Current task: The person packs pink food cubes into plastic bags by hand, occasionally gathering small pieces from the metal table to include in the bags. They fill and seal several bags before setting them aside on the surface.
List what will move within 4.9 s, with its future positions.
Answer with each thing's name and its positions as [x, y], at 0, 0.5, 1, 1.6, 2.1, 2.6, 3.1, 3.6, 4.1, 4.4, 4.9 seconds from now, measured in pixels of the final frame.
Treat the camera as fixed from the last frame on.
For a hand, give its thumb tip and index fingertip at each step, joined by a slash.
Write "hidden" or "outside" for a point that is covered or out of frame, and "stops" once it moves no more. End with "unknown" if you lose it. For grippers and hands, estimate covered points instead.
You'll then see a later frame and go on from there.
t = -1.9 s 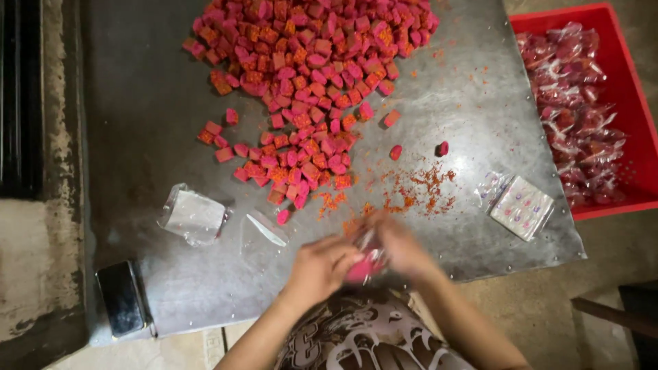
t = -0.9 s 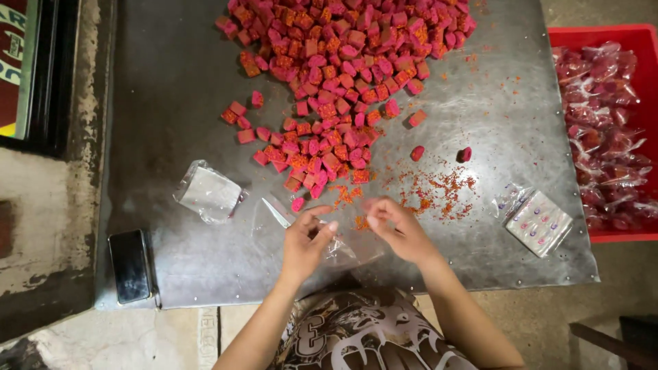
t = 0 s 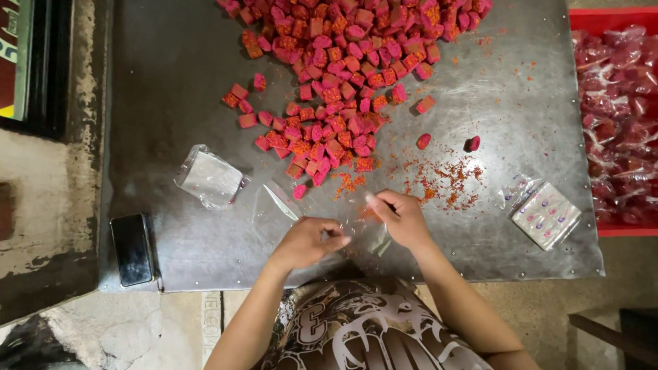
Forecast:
clear plastic bag: [365, 234] [363, 248] [343, 222] [334, 217] [287, 219] [301, 239] [307, 235] [330, 219] [334, 216] [334, 217] [333, 186]
handful of pink food cubes: hidden hidden hidden hidden [363, 145] [351, 142] [366, 132] [351, 211] [331, 210] [331, 199] [331, 181]
left hand: [349, 239]/[340, 230] [348, 232]/[348, 235] [318, 220]/[314, 221] [330, 244]/[332, 214] [266, 241]/[272, 213] [285, 251]/[293, 224] [291, 247]/[300, 218] [324, 234]/[330, 196] [333, 227]/[330, 188] [322, 230]/[315, 202] [338, 225]/[338, 216]
right hand: [370, 201]/[370, 209] [361, 211]/[365, 209] [361, 215]/[362, 214] [343, 247]/[334, 220] [359, 165]/[360, 137] [341, 154]/[348, 131] [360, 136]/[365, 127] [365, 200]/[351, 197] [357, 230]/[345, 205] [346, 233]/[356, 228] [354, 201]/[349, 202]

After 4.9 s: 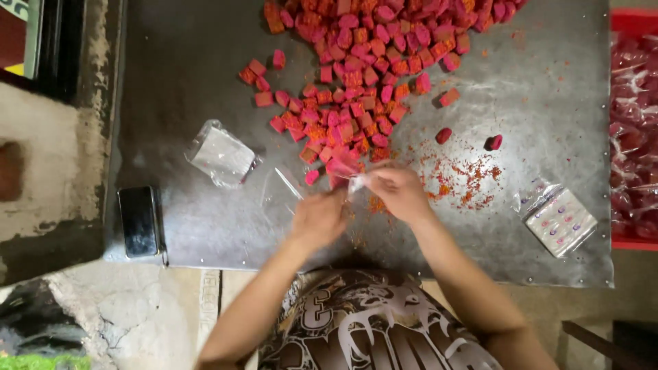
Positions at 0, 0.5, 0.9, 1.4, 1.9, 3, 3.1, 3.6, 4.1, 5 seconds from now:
clear plastic bag: [347, 173] [351, 193] [343, 248] [344, 251] [348, 206] hidden hidden hidden hidden hidden
clear plastic bag: hidden hidden hidden hidden hidden [342, 212] [346, 210] [362, 210] [378, 228] [352, 207]
handful of pink food cubes: [344, 168] [351, 189] [342, 247] [345, 255] [349, 203] hidden hidden hidden hidden hidden
left hand: [348, 212]/[349, 203] [338, 218]/[342, 222] [335, 220]/[333, 229] [342, 232]/[351, 204] [347, 221]/[349, 212] [314, 192]/[312, 169] [320, 196]/[320, 176] [332, 211]/[334, 202] [361, 239]/[362, 237] [331, 224]/[339, 205]
right hand: [367, 189]/[362, 190] [377, 212]/[370, 214] [366, 225]/[360, 228] [344, 219]/[344, 218] [349, 212]/[350, 208] [463, 213]/[467, 174] [383, 236]/[387, 210] [389, 199]/[387, 210] [389, 200]/[391, 201] [369, 219]/[365, 192]

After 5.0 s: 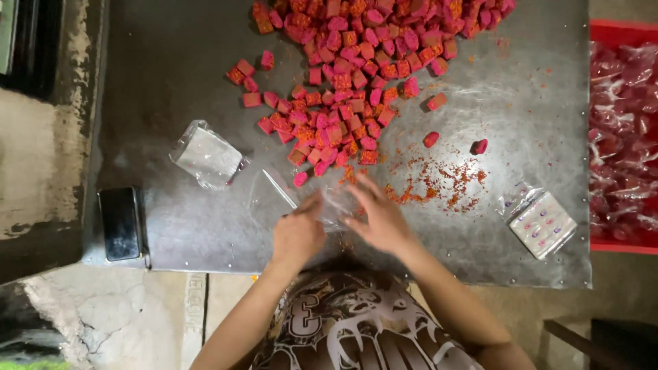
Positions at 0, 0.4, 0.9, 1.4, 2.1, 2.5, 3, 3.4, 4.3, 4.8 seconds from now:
clear plastic bag: [337, 208] [334, 226] [306, 233] [324, 230] [341, 235] [324, 215] [341, 220] [342, 208] [341, 181] [350, 220]
handful of pink food cubes: hidden hidden [374, 130] [360, 167] [356, 173] [372, 185] [356, 214] [337, 204] [338, 173] [345, 216]
left hand: [316, 224]/[324, 205] [334, 242]/[331, 213] [289, 243]/[299, 216] [306, 241]/[317, 213] [320, 243]/[334, 218] [306, 224]/[314, 195] [333, 228]/[347, 183] [334, 222]/[340, 178] [341, 224]/[345, 217] [327, 218]/[332, 221]
right hand: [354, 219]/[350, 193] [329, 258]/[329, 245] [370, 132]/[375, 120] [346, 177]/[355, 150] [353, 182]/[350, 160] [385, 168]/[360, 165] [362, 201]/[352, 203] [354, 225]/[348, 193] [365, 206]/[358, 211] [367, 218]/[364, 226]

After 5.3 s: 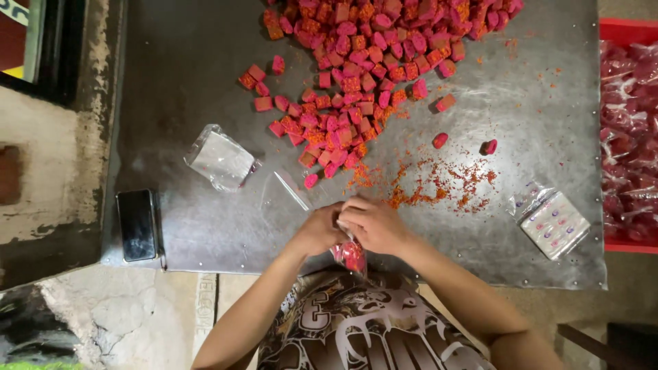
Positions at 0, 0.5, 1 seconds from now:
clear plastic bag: [350, 254] [343, 227] [359, 228]
left hand: [345, 236]/[354, 213] [346, 230]/[349, 199] [348, 224]/[354, 215]
right hand: [348, 224]/[346, 221] [351, 229]/[353, 229] [356, 213]/[351, 215]

